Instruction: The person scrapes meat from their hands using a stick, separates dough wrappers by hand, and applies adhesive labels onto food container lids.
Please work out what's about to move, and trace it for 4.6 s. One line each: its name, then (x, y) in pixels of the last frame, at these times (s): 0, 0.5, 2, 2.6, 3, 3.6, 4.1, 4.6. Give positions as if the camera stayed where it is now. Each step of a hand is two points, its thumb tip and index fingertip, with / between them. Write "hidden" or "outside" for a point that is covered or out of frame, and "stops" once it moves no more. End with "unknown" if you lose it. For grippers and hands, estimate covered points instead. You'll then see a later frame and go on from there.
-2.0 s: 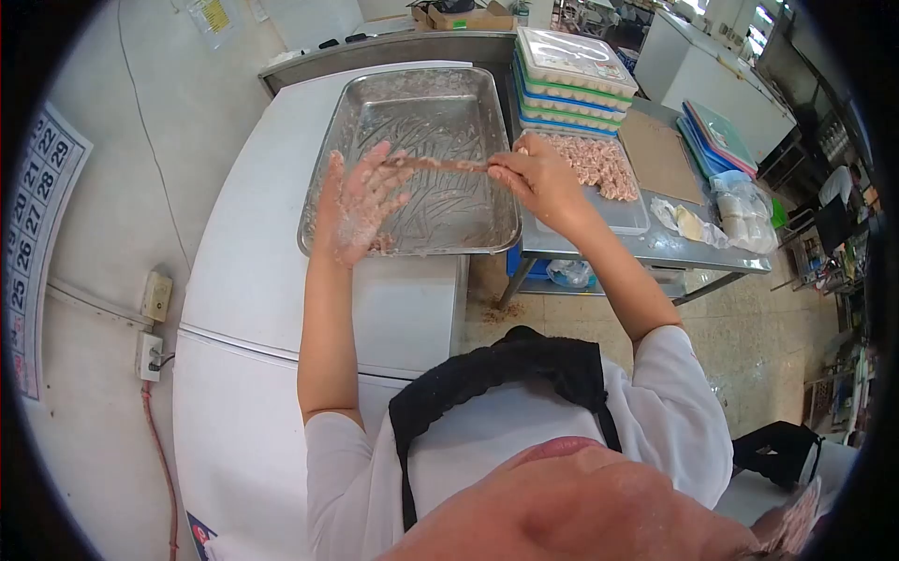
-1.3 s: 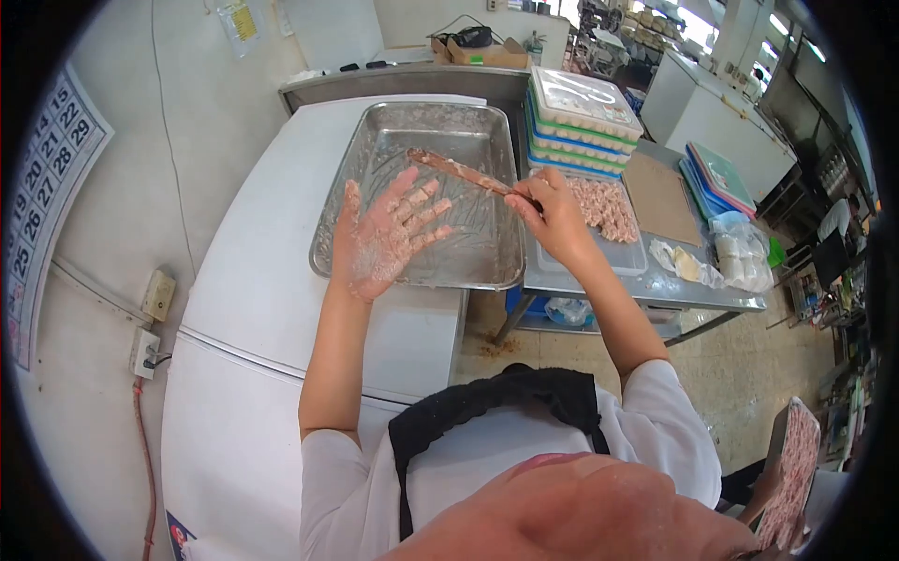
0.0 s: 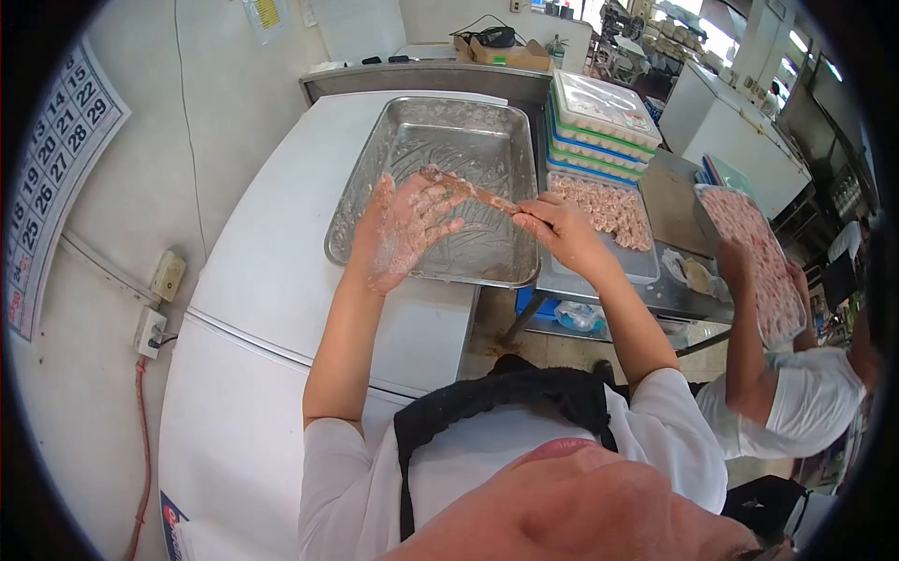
wooden spatula stick: (475, 192) (479, 197) (470, 192) (517, 184) (525, 197) (668, 205) (689, 220) (705, 233)
left hand: (378, 169)/(444, 172) (381, 171)/(442, 177) (363, 171)/(414, 165) (357, 179)/(328, 146) (354, 219)/(332, 198) (345, 221)/(338, 193) stops
right hand: (519, 222)/(520, 210) (517, 226)/(518, 214) (507, 221)/(507, 207) (546, 209)/(557, 201) (544, 219)/(561, 223) (685, 223)/(685, 223) (699, 235)/(698, 239) (716, 225)/(716, 228)

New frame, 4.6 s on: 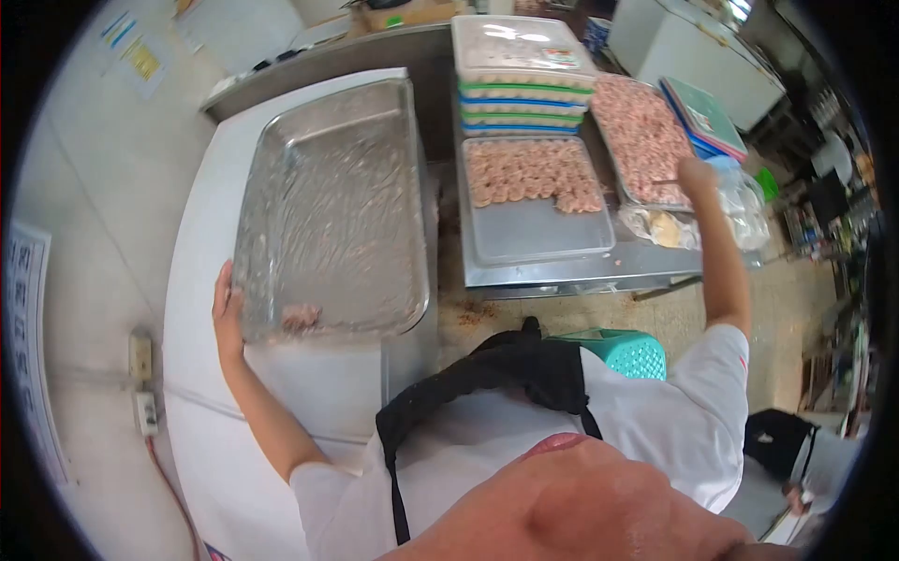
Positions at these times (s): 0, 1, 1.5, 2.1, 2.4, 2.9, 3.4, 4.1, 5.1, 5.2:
wooden spatula stick: (669, 181) (440, 76) (770, 73) (781, 80) (793, 88) (799, 103) (815, 114) (822, 144) (771, 151) (763, 152)
empty metal tray: (334, 213) (354, 185) (644, 50) (698, 77) (714, 87) (731, 95) (747, 100) (759, 92) (715, 105) (710, 108)
small lump of minced meat: (299, 318) (324, 298) (651, 103) (695, 127) (679, 124) (682, 117) hidden hidden hidden hidden
left hand: (239, 293)/(230, 264) (246, 296)/(227, 258) (577, 79)/(571, 32) (693, 137)/(699, 135) (680, 130)/(678, 126) (682, 124)/(684, 119) (658, 145)/(661, 141) (671, 160)/(678, 146) (601, 131)/(585, 117) (602, 132)/(585, 119)
right hand: (682, 170)/(683, 174) (451, 149)/(451, 144) (730, 76)/(727, 71) (756, 95)/(764, 101) (767, 99)/(773, 103) (774, 110)/(779, 114) (789, 118)/(792, 121) (792, 127)/(797, 133) (743, 138)/(746, 143) (737, 140)/(739, 149)

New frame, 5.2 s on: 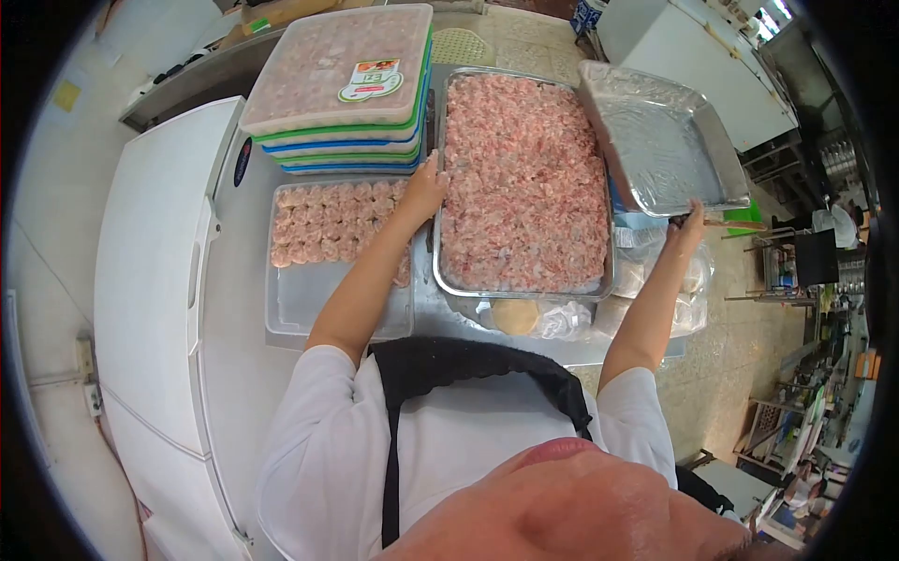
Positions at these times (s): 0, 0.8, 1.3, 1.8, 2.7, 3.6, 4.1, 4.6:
wooden spatula stick: (730, 224) (638, 224) (550, 227) (541, 179) (567, 307) (611, 413) (543, 460) (562, 468)
empty metal tray: (663, 140) (667, 161) stops
teal plastic stool: hidden hidden hidden hidden hidden (478, 456) (498, 448) (505, 444)
left hand: (446, 172)/(432, 151) (443, 168)/(439, 146) (453, 231)/(454, 209) (476, 309)/(487, 299) (432, 298)/(441, 287) (306, 328)/(306, 310) (269, 385)/(271, 373) (441, 382)/(471, 364)
right hand: (694, 195)/(694, 209) (604, 252)/(607, 251) (567, 244)/(574, 231) (568, 219)/(569, 204) (591, 324)/(586, 303) (578, 415)/(576, 407) (523, 467)/(524, 466) (547, 479)/(552, 476)

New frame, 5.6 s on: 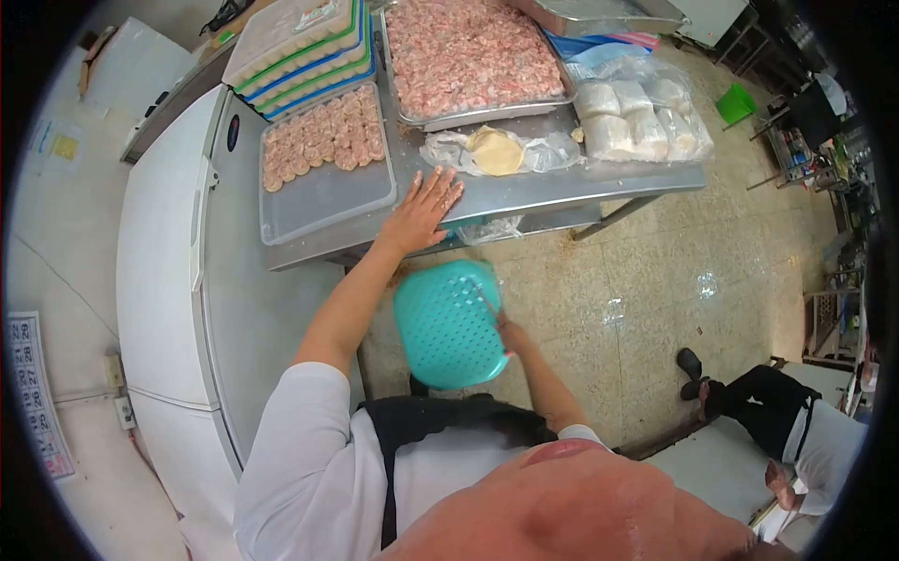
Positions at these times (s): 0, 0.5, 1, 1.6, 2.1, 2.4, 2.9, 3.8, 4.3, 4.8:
wooden spatula stick: (487, 304) (460, 301) (525, 247) (541, 75) (529, 69) (522, 65) (509, 59) (518, 60) (509, 56) (526, 58)
teal plastic stool: (451, 324) (410, 329) (337, 317) stops
left hand: (445, 232)/(462, 184) (442, 233)/(460, 184) (456, 237)/(462, 183) (454, 92)/(434, 60) (450, 83)/(426, 61) (451, 85)/(429, 61) (421, 82)/(416, 60) (306, 192)/(292, 178) (296, 198)/(283, 184) (293, 191)/(273, 181)
right hand: (496, 324)/(501, 305) (475, 328)/(474, 318) (553, 284)/(550, 275) (572, 68)/(575, 70) (552, 75)/(552, 72) (551, 75)/(549, 72) (517, 42)/(523, 44) (516, 34)/(513, 17) (494, 31)/(503, 24) (556, 147)/(550, 132)

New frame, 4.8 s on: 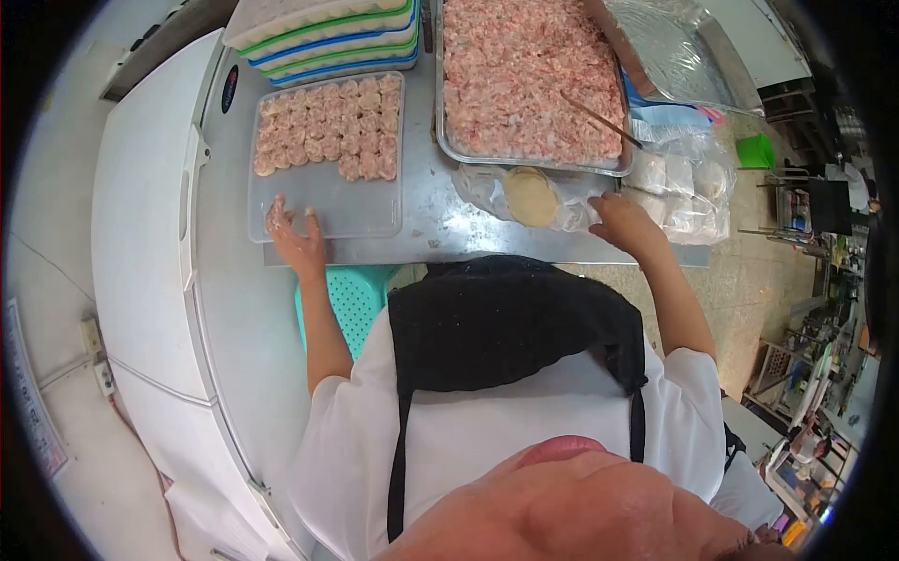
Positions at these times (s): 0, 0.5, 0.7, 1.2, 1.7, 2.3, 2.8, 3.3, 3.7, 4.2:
stack of round dough wrappers: (531, 196) (510, 198) stops
clear plastic wrap: (570, 210) (537, 201) (555, 199) (563, 203) stops
left hand: (305, 209)/(281, 194) (496, 221)/(494, 187) (496, 224)/(498, 192) (505, 219)/(514, 197) (394, 185)/(404, 158) (312, 242)/(280, 220) (247, 220)/(222, 214) (247, 197)/(235, 181) (250, 195)/(233, 184) (241, 195)/(224, 183)
right hand: (594, 225)/(593, 205) (547, 210)/(537, 183) (589, 209)/(584, 193) (599, 206)/(599, 204) (689, 163)/(699, 123) (402, 222)/(373, 221) (398, 229)/(379, 219) (415, 211)/(412, 212) (426, 214)/(420, 215) (447, 186)/(449, 177)

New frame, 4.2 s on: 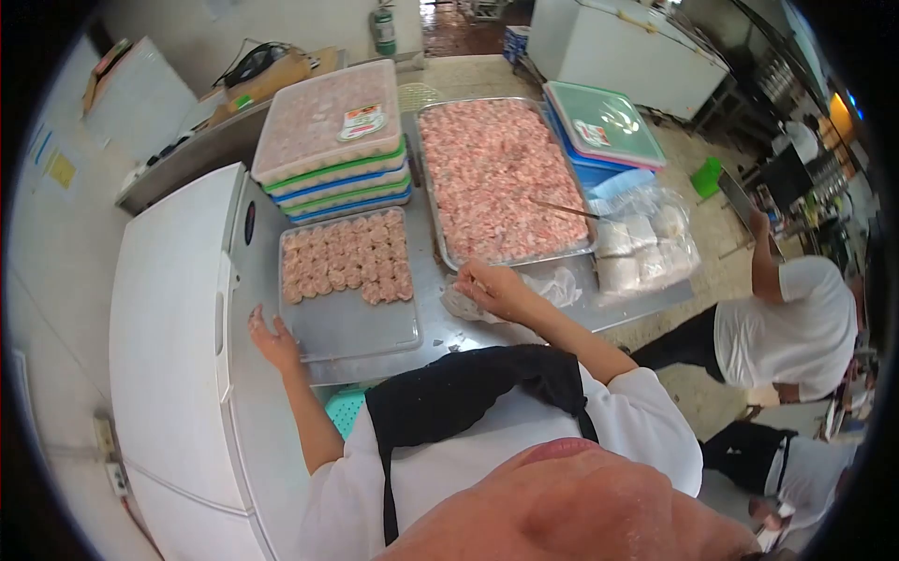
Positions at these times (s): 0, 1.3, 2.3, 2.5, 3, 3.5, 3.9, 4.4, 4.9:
stack of round dough wrappers: (508, 292) (508, 292) (508, 292) (508, 292) (511, 291) (501, 294) (500, 294) (495, 285) (473, 293)
clear plastic wrap: (553, 289) (553, 289) (553, 289) (553, 289) (553, 289) (542, 282) (544, 286) (533, 290) (524, 294)
left hand: (277, 317)/(260, 305) (484, 209)/(491, 196) (430, 234)/(425, 215) (438, 250)/(429, 231) (529, 299)/(531, 287) (526, 307)/(510, 285) (504, 306)/(490, 293) (513, 294)/(503, 273) (471, 299)/(464, 276)

